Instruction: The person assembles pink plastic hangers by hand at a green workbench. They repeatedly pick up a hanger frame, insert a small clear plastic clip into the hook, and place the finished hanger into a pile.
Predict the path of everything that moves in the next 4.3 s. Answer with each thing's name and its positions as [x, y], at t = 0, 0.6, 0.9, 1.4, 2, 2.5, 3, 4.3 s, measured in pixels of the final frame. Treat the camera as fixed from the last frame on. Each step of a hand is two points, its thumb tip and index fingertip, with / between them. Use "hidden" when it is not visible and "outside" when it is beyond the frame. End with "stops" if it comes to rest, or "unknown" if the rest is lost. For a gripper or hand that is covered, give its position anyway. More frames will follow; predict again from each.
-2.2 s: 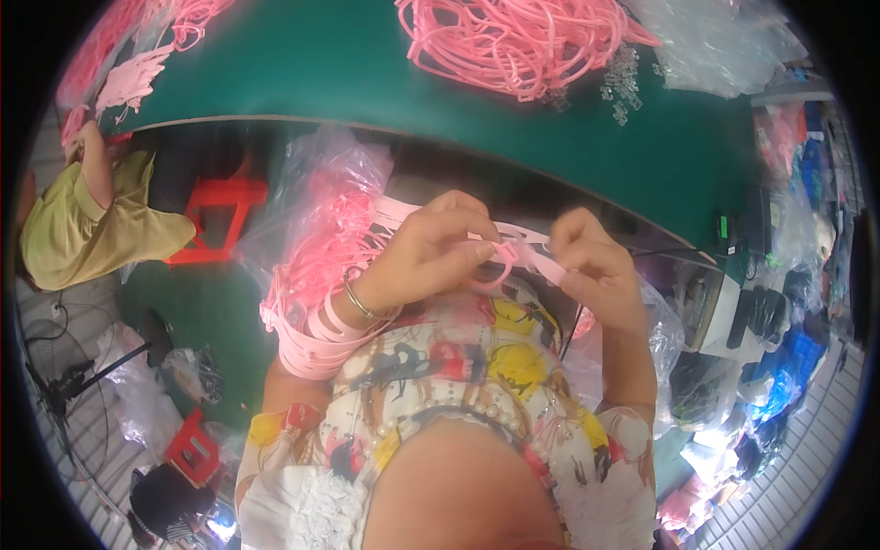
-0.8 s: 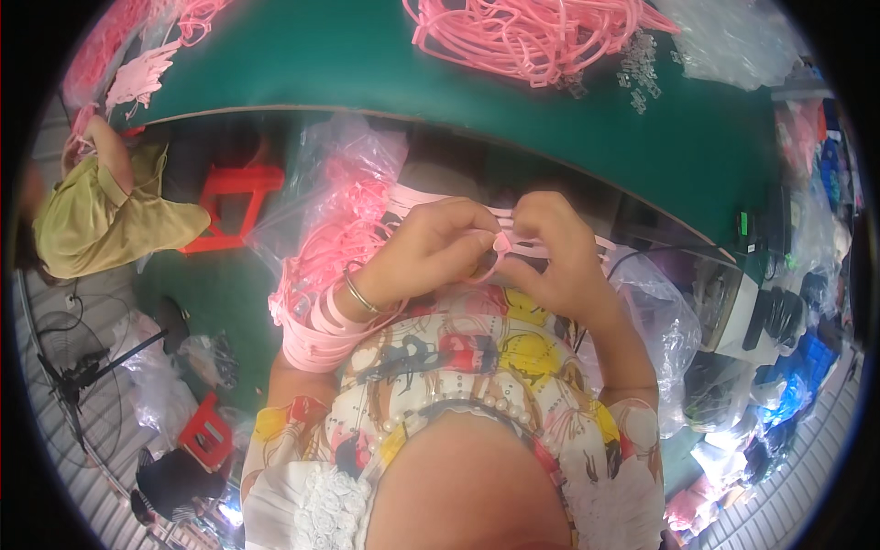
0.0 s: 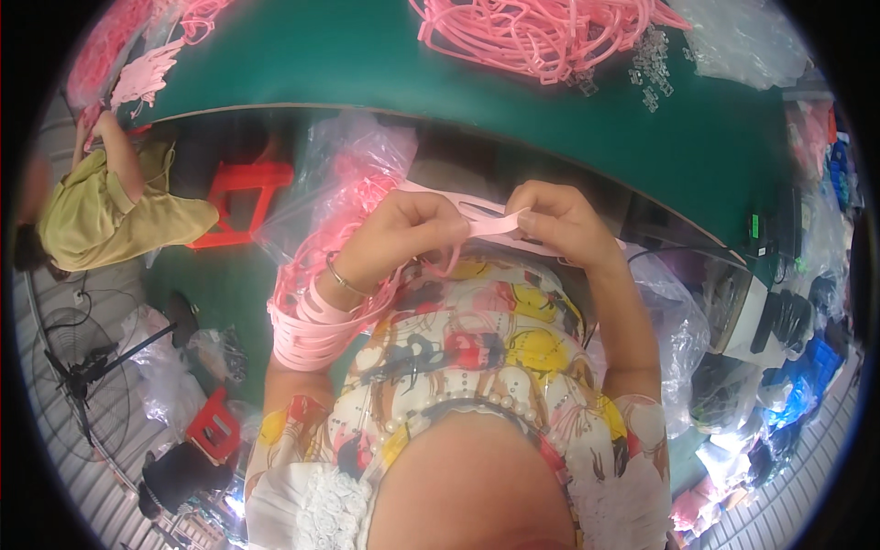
pink strap with loop: [481, 228] [487, 244] [494, 245] [510, 266] [512, 255] [503, 255] [499, 260] [494, 233]
small clear plastic clip: hidden hidden hidden hidden [600, 127] [497, 234] [498, 247] [500, 228]
left hand: [457, 232]/[462, 239] [460, 248]/[452, 261] [456, 255]/[457, 262] [488, 278]/[496, 277] [492, 276]/[498, 272] [486, 255]/[490, 259] [470, 263]/[481, 266] [493, 244]/[498, 220]
right hand: [521, 220]/[515, 226] [537, 237]/[527, 220] [544, 233]/[532, 218] [591, 155]/[589, 146] [603, 127]/[611, 121] [511, 241]/[508, 228] [516, 253]/[509, 245] [512, 232]/[509, 234]

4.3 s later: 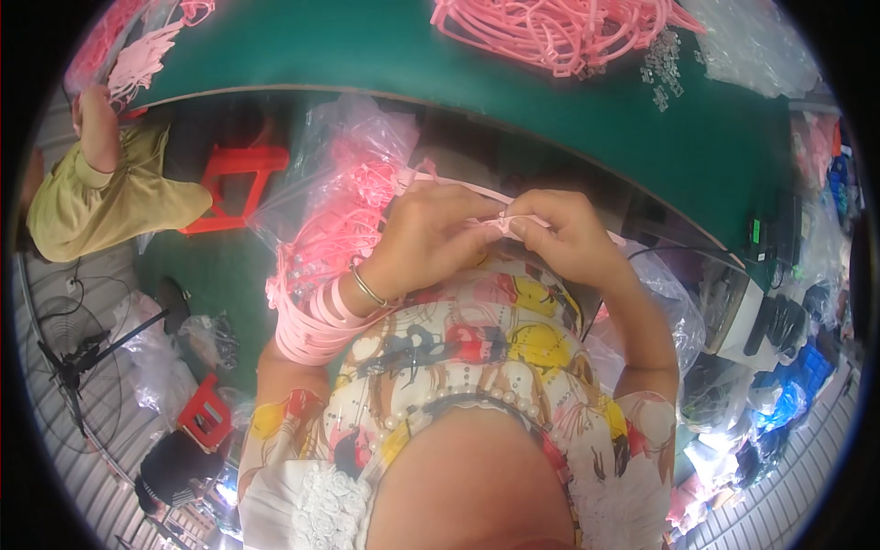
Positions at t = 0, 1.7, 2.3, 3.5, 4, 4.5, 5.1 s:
pink strap with loop: [498, 224] [494, 224] [491, 217] [643, 144] [485, 175] [534, 196] [511, 197]
bundle of pale pink straps: [316, 323] [315, 324] [313, 321] [339, 307] [313, 326] [317, 329] [323, 324]
left hand: [497, 235]/[502, 211] [482, 238]/[480, 228] [467, 218]/[476, 238] [379, 159]/[393, 144] [400, 143]/[448, 154] [453, 169]/[498, 184] [479, 185]/[506, 188]
right hand: [515, 225]/[512, 226] [504, 226]/[503, 240] [493, 216]/[490, 208] [726, 238]/[697, 217] [556, 232]/[542, 203] [524, 241]/[557, 154] [505, 256]/[526, 165]

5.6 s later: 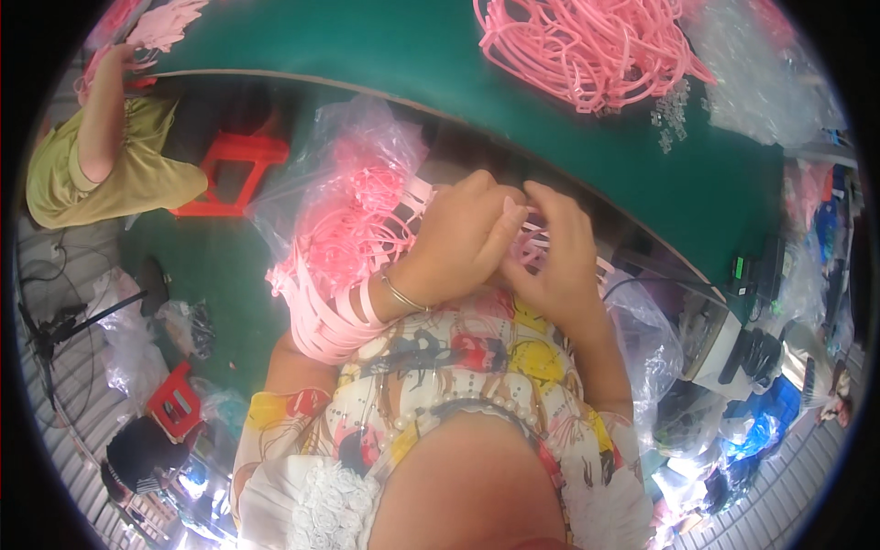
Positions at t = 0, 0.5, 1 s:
pink strap with loop: [528, 228] [538, 233] [544, 257]
left hand: [515, 210]/[515, 206] [499, 208]/[506, 234] [523, 247]/[515, 247]
right hand: [502, 250]/[526, 187] [566, 268]/[568, 228] [564, 271]/[566, 266]

